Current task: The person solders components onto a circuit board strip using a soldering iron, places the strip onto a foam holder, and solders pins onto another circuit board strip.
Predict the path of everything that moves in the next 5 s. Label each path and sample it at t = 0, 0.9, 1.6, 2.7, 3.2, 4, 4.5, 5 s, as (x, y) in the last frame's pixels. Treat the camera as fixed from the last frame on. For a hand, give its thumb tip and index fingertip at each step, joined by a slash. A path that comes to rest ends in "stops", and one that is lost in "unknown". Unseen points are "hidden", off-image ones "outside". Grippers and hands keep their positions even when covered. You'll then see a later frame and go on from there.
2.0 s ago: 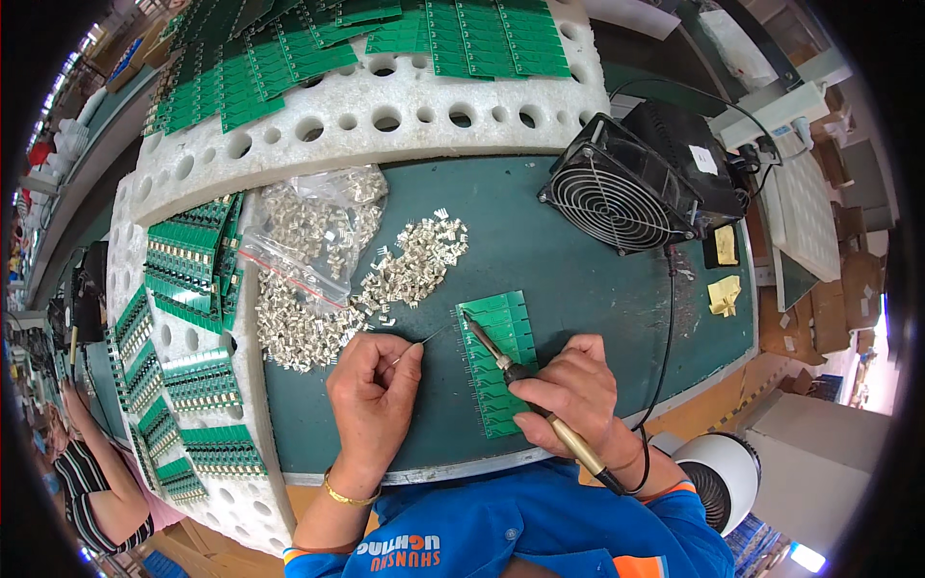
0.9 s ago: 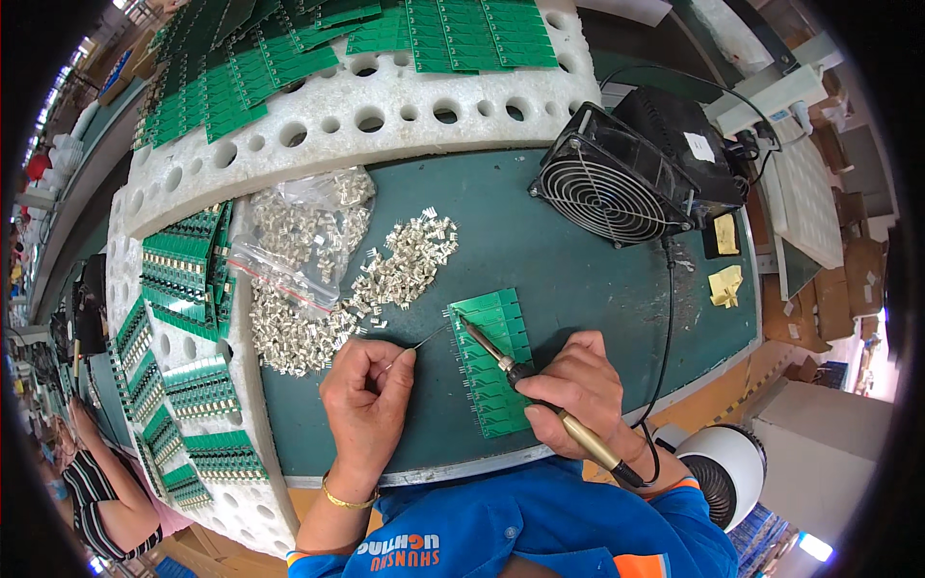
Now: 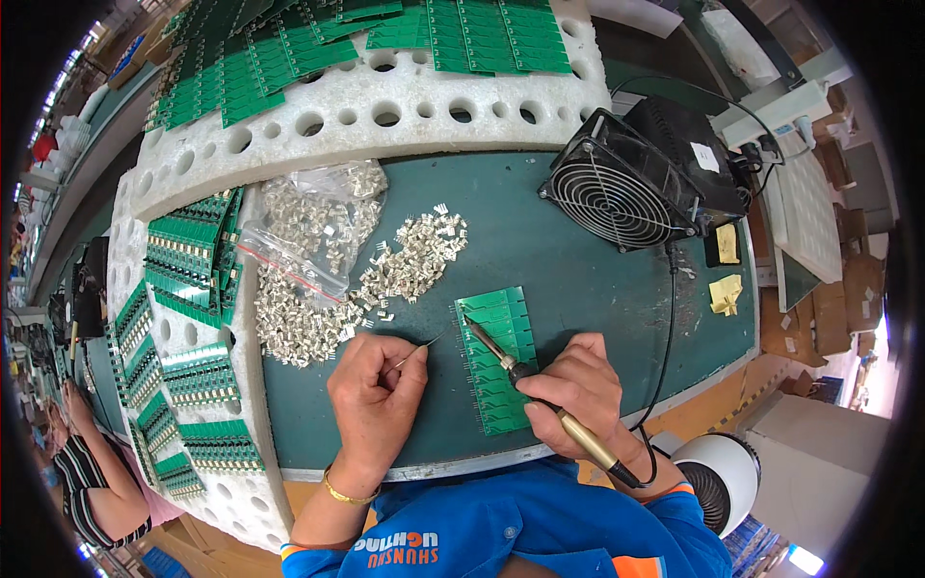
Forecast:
thin solder wire: (422, 347) (433, 350) (434, 350) (435, 356) (439, 357) (449, 360) stops
left hand: (420, 351)/(408, 362) (427, 353)/(420, 365) (429, 354)/(421, 365) (430, 360)/(422, 372) (435, 362)/(428, 371) (444, 369)/(440, 374) stops
right hand: (523, 401)/(526, 384) (518, 407)/(525, 386) (511, 424)/(523, 391) (527, 414)/(532, 399) (525, 413)/(528, 398) (522, 419)/(526, 398) stops

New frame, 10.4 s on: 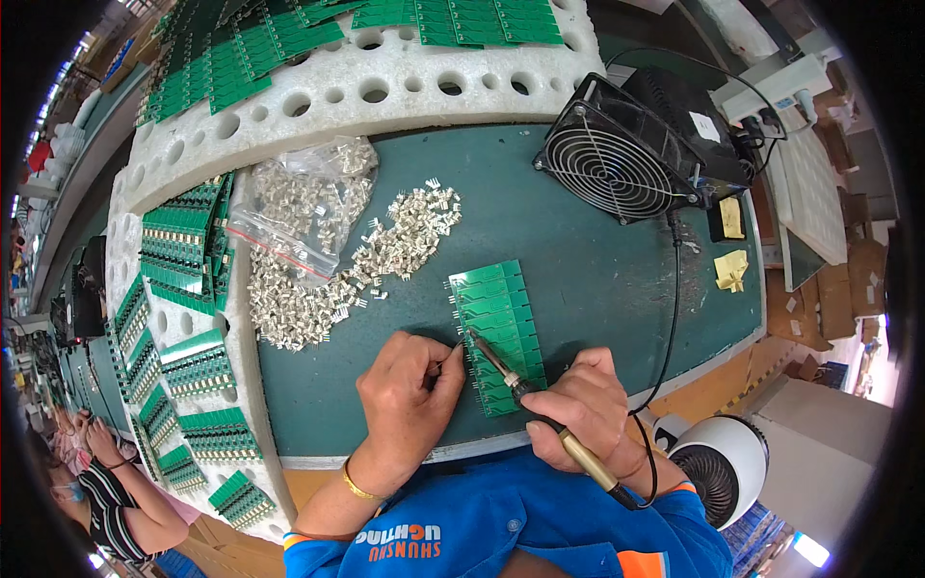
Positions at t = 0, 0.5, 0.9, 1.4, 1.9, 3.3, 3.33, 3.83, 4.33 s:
thin solder wire: (461, 342) (461, 342) (459, 344) (444, 351) (451, 358) (464, 353) stops
left hand: (455, 349)/(444, 360) (454, 349)/(443, 360) (452, 351)/(441, 362) (442, 355)/(425, 368) (446, 367)/(439, 375) (458, 365)/(454, 371) stops

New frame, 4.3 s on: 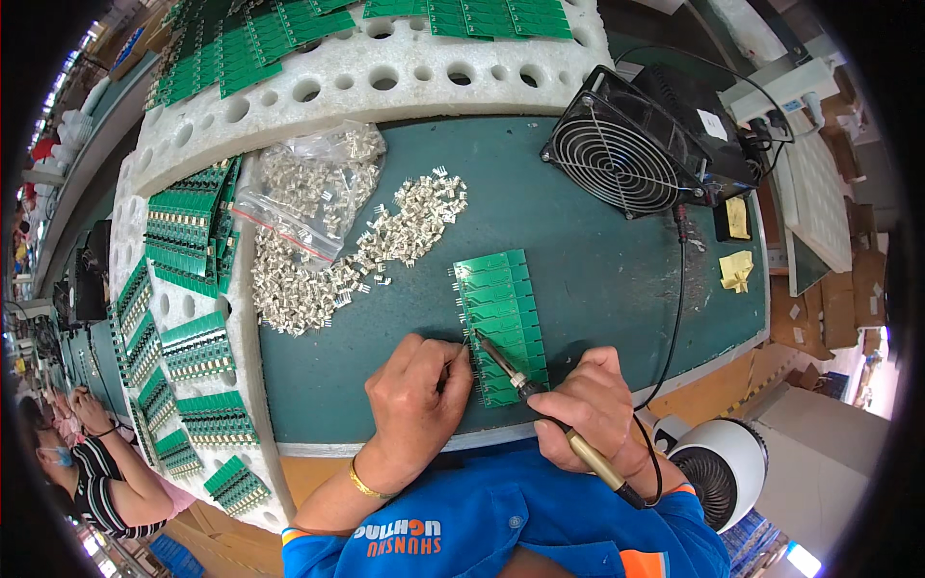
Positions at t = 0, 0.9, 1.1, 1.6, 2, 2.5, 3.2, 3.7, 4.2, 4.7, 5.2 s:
soldering iron with gold handle: (551, 413) (553, 407) (556, 403) (554, 408) (550, 416) (551, 417) (550, 418) (560, 419) (561, 407) (586, 407) (582, 420)
thin solder wire: (465, 342) (469, 342) (469, 341) (468, 341) (469, 344) (470, 344) (470, 344) (448, 353) (520, 417) (518, 447) (456, 395)
left hand: (461, 353)/(457, 359) (463, 351)/(458, 358) (463, 351)/(457, 359) (462, 349)/(455, 357) (464, 352)/(458, 357) (465, 352)/(458, 360) (464, 351)/(458, 359) (444, 358)/(436, 365) (508, 426)/(510, 418) (490, 459)/(490, 449) (438, 424)/(433, 424)
right hand: (532, 417)/(536, 399) (535, 410)/(538, 392) (538, 406)/(540, 389) (535, 413)/(540, 395) (530, 421)/(536, 399) (530, 425)/(536, 402) (532, 423)/(535, 403) (542, 423)/(544, 406) (524, 432)/(544, 399) (545, 425)/(567, 406) (562, 430)/(570, 405)

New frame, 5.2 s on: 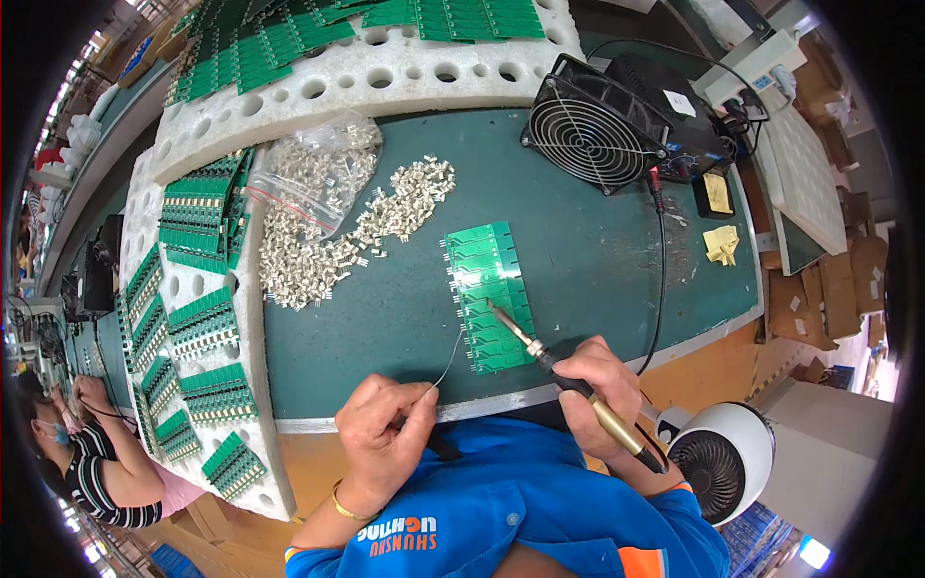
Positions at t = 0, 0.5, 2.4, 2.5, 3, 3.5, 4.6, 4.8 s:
soldering iron with gold handle: (572, 383) (559, 380) (546, 386) stops
left hand: (432, 394)/(427, 393) (443, 377)/(443, 377) (449, 378)/(449, 378) (449, 378)/(449, 378) (449, 380)/(449, 379) (452, 382)/(449, 380) (440, 382)/(438, 380) (440, 377)/(437, 376)
right hand: (553, 395)/(560, 367) (535, 382)/(541, 367) (516, 409)/(530, 372) (515, 411)/(530, 373) (512, 423)/(529, 378) (515, 425)/(529, 379) stops

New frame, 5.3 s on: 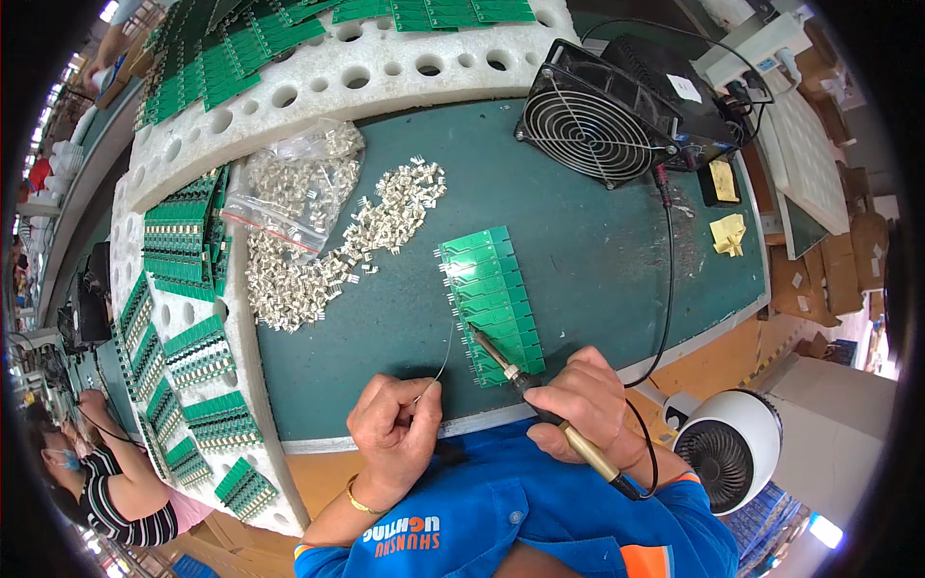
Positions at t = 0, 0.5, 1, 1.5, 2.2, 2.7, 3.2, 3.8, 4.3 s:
soldering iron with gold handle: (548, 406) (555, 410) (562, 412) (561, 393) (553, 395) (580, 386) (572, 404) (566, 404) (563, 404)
left hand: (436, 385)/(429, 389) (434, 385)/(428, 391) (437, 387)/(432, 387) (418, 381)/(413, 382) (414, 381)/(408, 387) (413, 378)/(407, 384) (432, 378)/(426, 379) (443, 380)/(439, 378) (444, 384)/(441, 380)
right hand: (521, 438)/(531, 392) (524, 438)/(537, 396) (536, 435)/(548, 398) (538, 409)/(546, 378) (532, 404)/(538, 382) (560, 403)/(567, 375) (551, 411)/(555, 390) (544, 410)/(550, 393) (541, 407)/(548, 392)

